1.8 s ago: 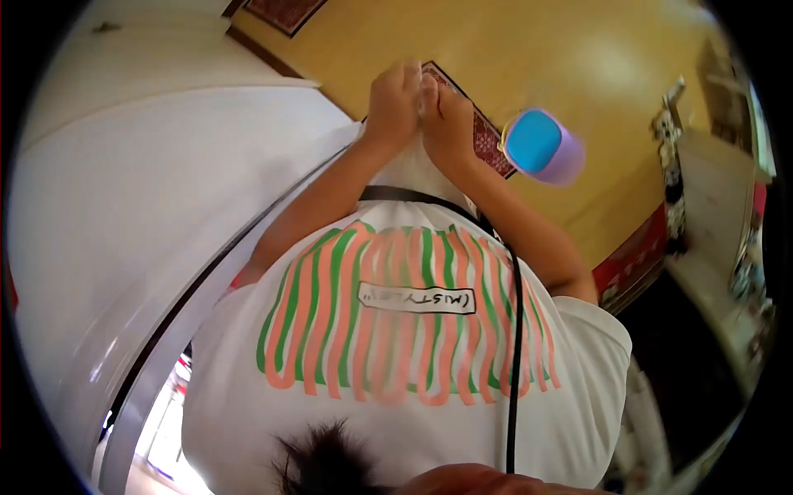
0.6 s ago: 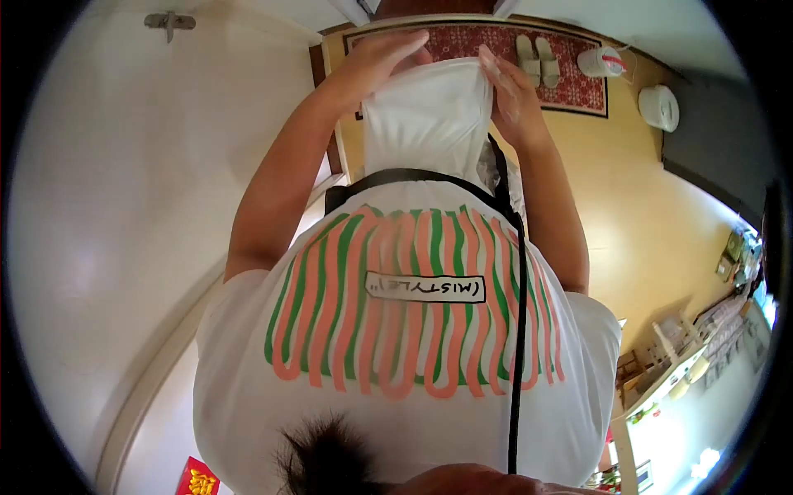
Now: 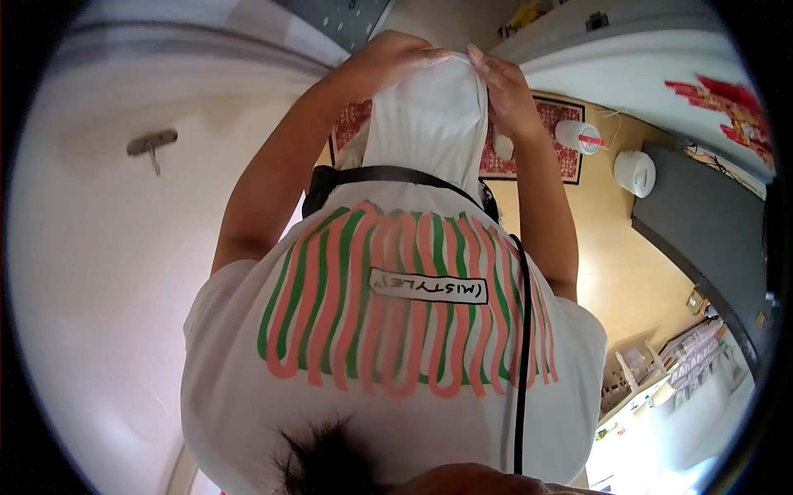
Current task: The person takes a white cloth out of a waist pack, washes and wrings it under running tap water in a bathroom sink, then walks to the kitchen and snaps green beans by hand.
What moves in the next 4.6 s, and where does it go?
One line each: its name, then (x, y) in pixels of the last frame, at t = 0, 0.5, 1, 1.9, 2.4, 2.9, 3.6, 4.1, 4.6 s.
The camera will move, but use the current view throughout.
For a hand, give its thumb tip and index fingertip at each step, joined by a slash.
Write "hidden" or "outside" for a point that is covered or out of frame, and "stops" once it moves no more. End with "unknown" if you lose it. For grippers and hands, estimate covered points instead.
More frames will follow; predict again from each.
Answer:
left hand: (442, 61)/(435, 68) outside outside (631, 6)/(625, 7) outside unknown
right hand: (470, 76)/(466, 57) outside outside (721, 301)/(715, 310) outside/(669, 1) unknown

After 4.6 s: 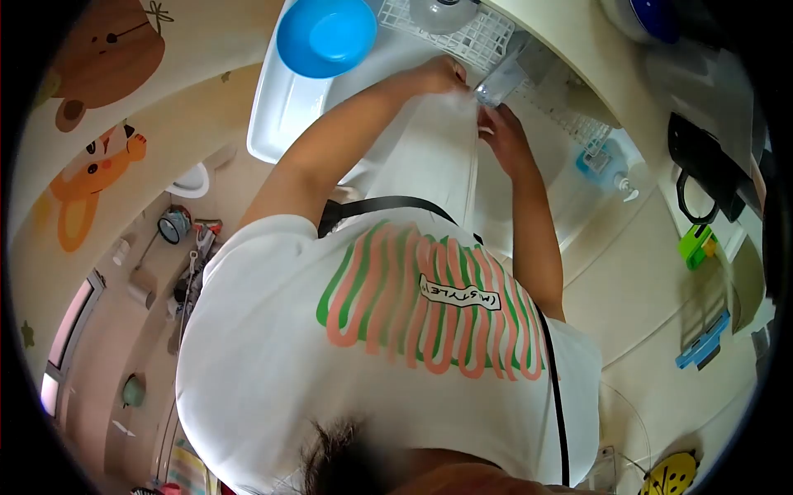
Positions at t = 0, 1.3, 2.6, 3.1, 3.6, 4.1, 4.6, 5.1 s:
left hand: (464, 93)/(458, 93) (461, 79)/(462, 81) (464, 105)/(461, 108) (457, 81)/(452, 83) (447, 77)/(448, 74) (435, 88)/(437, 84) (460, 81)/(466, 80) (477, 86)/(480, 86)
right hand: (485, 109)/(481, 112) (451, 100)/(453, 101) (467, 77)/(467, 71) (468, 89)/(466, 89) (462, 93)/(462, 89) (463, 85)/(466, 83) (488, 92)/(483, 84) (507, 98)/(500, 97)

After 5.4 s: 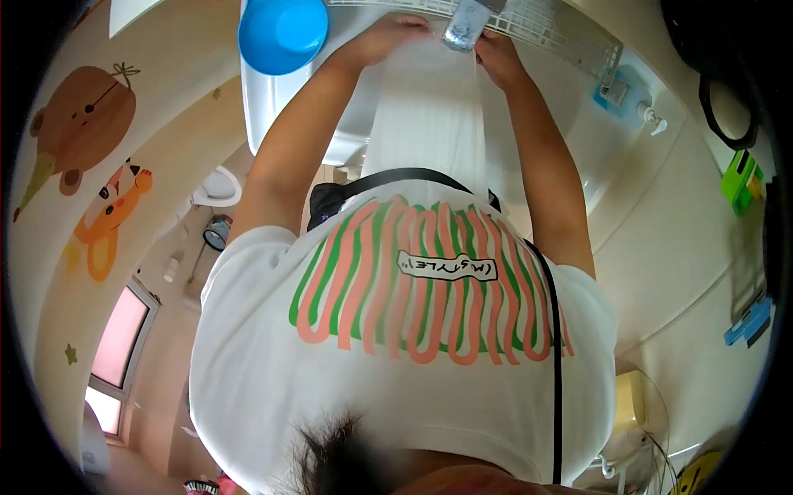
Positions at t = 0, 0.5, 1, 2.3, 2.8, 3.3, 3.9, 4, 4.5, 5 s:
left hand: (431, 33)/(433, 30) (409, 25)/(423, 35) (451, 61)/(454, 56) (456, 68)/(458, 72) (448, 57)/(454, 66) (447, 51)/(463, 59) (444, 48)/(456, 58) (439, 41)/(458, 56) (418, 37)/(447, 57) (400, 62)/(429, 72)
right hand: (459, 33)/(456, 34) (437, 21)/(436, 16) (454, 21)/(456, 12) (459, 21)/(458, 14) (463, 19)/(462, 12) (451, 19)/(446, 19) (460, 27)/(459, 25) (460, 30)/(457, 30) (516, 37)/outside (472, 86)/(468, 66)

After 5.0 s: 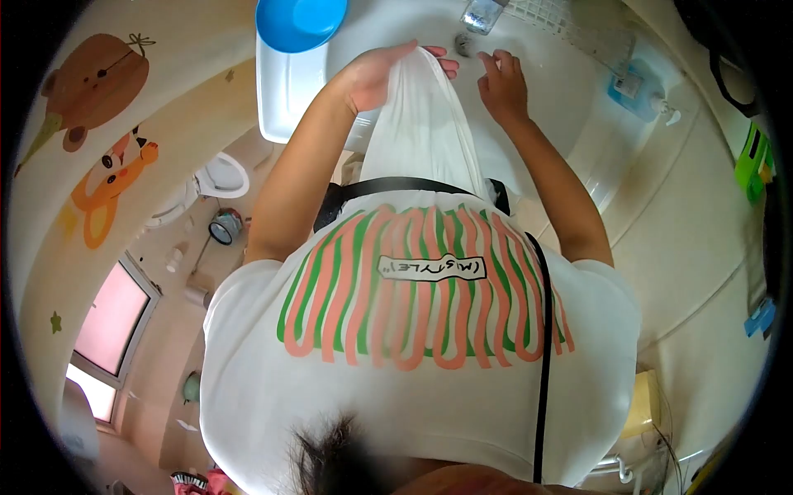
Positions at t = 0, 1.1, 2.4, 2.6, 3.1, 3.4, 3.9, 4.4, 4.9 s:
left hand: (416, 41)/(444, 54) (410, 27)/(427, 38) (428, 77)/(429, 100) (422, 80)/(432, 103) (440, 92)/(445, 105) (434, 81)/(431, 103) (403, 75)/(429, 74) (402, 63)/(401, 99) (423, 63)/(417, 92)
right hand: (486, 75)/(483, 55) (394, 74)/(374, 80) (478, 78)/(470, 67) (433, 111)/(428, 96) (462, 74)/(453, 62) (412, 79)/(416, 98) (419, 73)/(415, 77) (411, 103)/(407, 98) (422, 99)/(418, 97)

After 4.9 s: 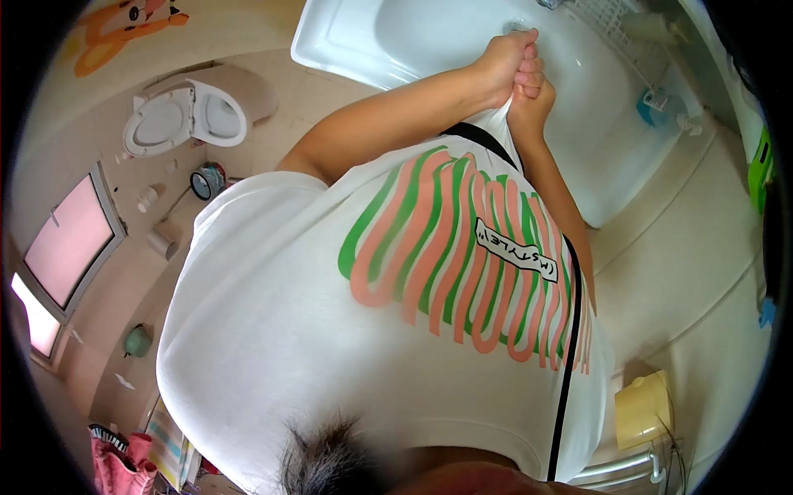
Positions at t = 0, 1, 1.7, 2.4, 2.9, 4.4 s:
left hand: (534, 33)/(523, 53) (548, 25)/(561, 65) (533, 15)/(527, 49) (535, 36)/(533, 38) (447, 34)/(435, 46) (260, 190)/(254, 188)
right hand: (516, 66)/(511, 64) (526, 60)/(524, 55) (524, 65)/(517, 64) (528, 66)/(506, 72) (574, 90)/(567, 89) (378, 269)/(373, 270)

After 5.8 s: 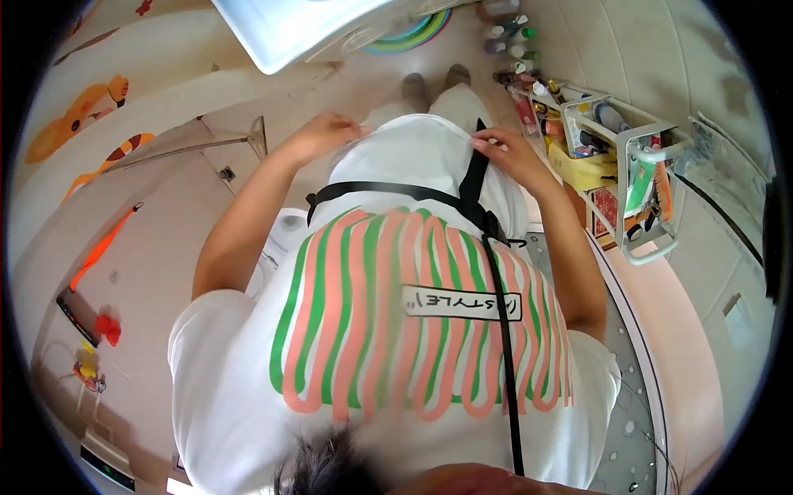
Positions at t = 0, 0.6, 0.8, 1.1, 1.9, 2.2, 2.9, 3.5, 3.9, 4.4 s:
left hand: (354, 128)/(355, 128) (397, 97)/(397, 89) (427, 142)/(427, 139) (503, 148)/(504, 143) (715, 329)/(727, 345) (725, 344)/(732, 343) (696, 308)/(696, 307) (743, 325)/(742, 321) unknown
right hand: (484, 144)/(480, 143) (515, 132)/(512, 126) (507, 220)/(504, 210) (522, 259)/(519, 253) (553, 310)/(551, 305) (597, 313)/(596, 310) (680, 353)/(684, 349) unknown

